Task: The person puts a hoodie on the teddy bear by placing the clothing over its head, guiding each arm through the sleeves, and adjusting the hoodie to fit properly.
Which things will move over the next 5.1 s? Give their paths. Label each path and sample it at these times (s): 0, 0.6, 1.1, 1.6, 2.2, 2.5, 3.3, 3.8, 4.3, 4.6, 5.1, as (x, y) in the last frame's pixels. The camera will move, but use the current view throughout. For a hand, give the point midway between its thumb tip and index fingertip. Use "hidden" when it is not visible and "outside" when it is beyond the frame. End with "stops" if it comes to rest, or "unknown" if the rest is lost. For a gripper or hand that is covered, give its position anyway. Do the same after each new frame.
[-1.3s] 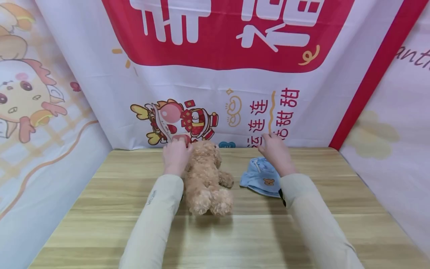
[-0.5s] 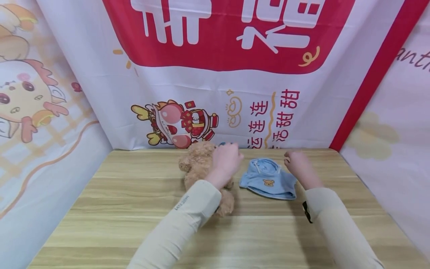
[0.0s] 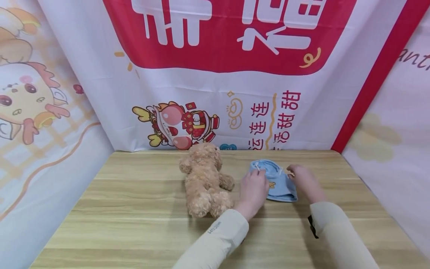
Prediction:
tan teddy bear: (206, 179) (206, 179) (206, 179) (206, 179) (206, 179) (206, 179) (206, 179) (206, 179) (206, 179) (206, 179) (204, 192)
small light blue hoodie: (276, 181) (269, 180) (269, 181) (270, 182) (269, 183) (269, 183) (259, 159) (230, 156) (212, 162) (207, 165) (204, 164)
left hand: (262, 175) (248, 182) (250, 185) (255, 185) (258, 187) (255, 186) (245, 159) (217, 146) (198, 151) (192, 158) (189, 162)
right hand: (284, 173) (278, 183) (278, 185) (278, 185) (277, 185) (277, 185) (267, 159) (240, 156) (222, 162) (217, 171) (215, 171)

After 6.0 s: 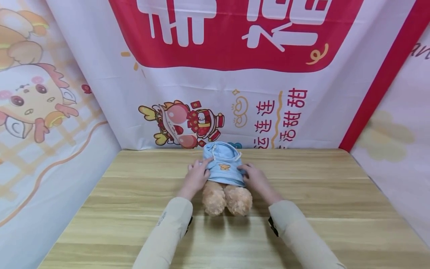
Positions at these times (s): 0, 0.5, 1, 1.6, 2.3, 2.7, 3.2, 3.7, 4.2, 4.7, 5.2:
tan teddy bear: (225, 191) (239, 191) (243, 190) (244, 191) (246, 191) (248, 189) (247, 184) (247, 184) (247, 184) (253, 183) (259, 185)
small light blue hoodie: (224, 164) (235, 164) (242, 164) (245, 164) (246, 162) (247, 161) (246, 159) (247, 152) (246, 145) (249, 136) (258, 138)
left hand: (208, 163) (220, 165) (226, 167) (228, 166) (235, 167) (233, 163) (231, 162) (227, 153) (228, 144) (230, 137) (242, 139)
right hand: (238, 172) (250, 171) (256, 170) (255, 173) (256, 160) (257, 155) (257, 152) (257, 149) (257, 143) (260, 134) (269, 135)

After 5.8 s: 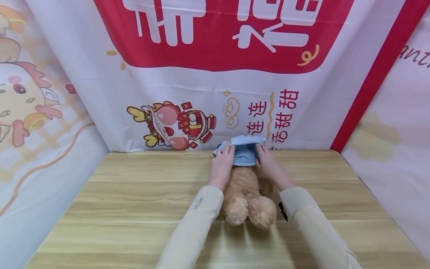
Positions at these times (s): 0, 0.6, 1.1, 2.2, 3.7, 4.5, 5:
tan teddy bear: (246, 189) (238, 191) (231, 195) (225, 206) (218, 205) (221, 204) (221, 196)
small light blue hoodie: (243, 151) (235, 153) (232, 149) (230, 151) (224, 160) stops
left hand: (227, 150) (220, 153) (218, 148) (216, 153) (206, 164) (215, 173) (213, 170)
right hand: (252, 150) (244, 150) (241, 147) (241, 150) (238, 167) (236, 178) (236, 173)

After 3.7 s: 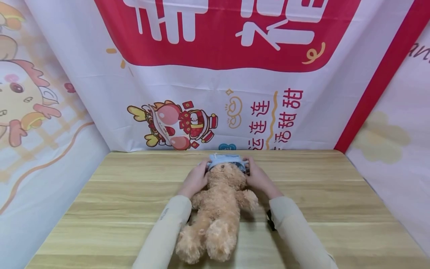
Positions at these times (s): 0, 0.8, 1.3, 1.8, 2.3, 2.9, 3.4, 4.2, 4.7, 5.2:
tan teddy bear: (220, 206) (224, 206) (223, 198) (224, 198) (222, 199) (226, 201) stops
left hand: (208, 165) (217, 174) (215, 171) (217, 172) (213, 172) (217, 172) (217, 169) (218, 175) stops
right hand: (240, 168) (238, 179) (239, 173) (241, 176) (236, 170) (240, 174) (231, 168) (235, 177) (239, 178) (240, 182)

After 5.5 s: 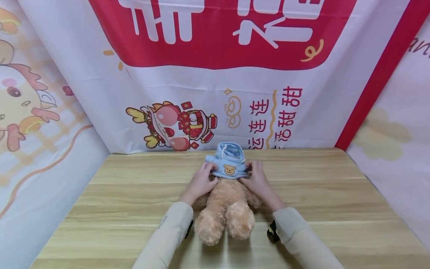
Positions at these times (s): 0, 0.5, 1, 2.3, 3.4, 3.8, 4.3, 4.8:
small light blue hoodie: (228, 162) (227, 162) (225, 163) (225, 167) (229, 170) (227, 172) (227, 171) (228, 167)
left hand: (214, 174) (218, 170) (220, 170) (212, 172) (211, 180) (211, 184) (208, 184) (218, 182)
right hand: (238, 173) (237, 171) (234, 172) (225, 161) (233, 167) (229, 166) (241, 178) (240, 181)

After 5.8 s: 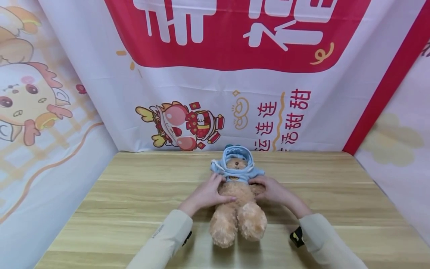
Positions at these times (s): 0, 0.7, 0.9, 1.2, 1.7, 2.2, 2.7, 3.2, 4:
tan teddy bear: (237, 199) (236, 196) (237, 193) (239, 193) (243, 190) (252, 187) (258, 189) (253, 193) (245, 195)
small light blue hoodie: (236, 168) (236, 166) (235, 163) (235, 162) (238, 157) (244, 154) (242, 155) (236, 153) (228, 153)
left hand: (228, 189) (230, 186) (231, 182) (233, 183) (234, 180) (241, 179) (234, 180) (235, 159) (230, 165)
right hand: (247, 190) (250, 185) (253, 180) (255, 179) (256, 170) (260, 157) (257, 159) (251, 164) (250, 177)

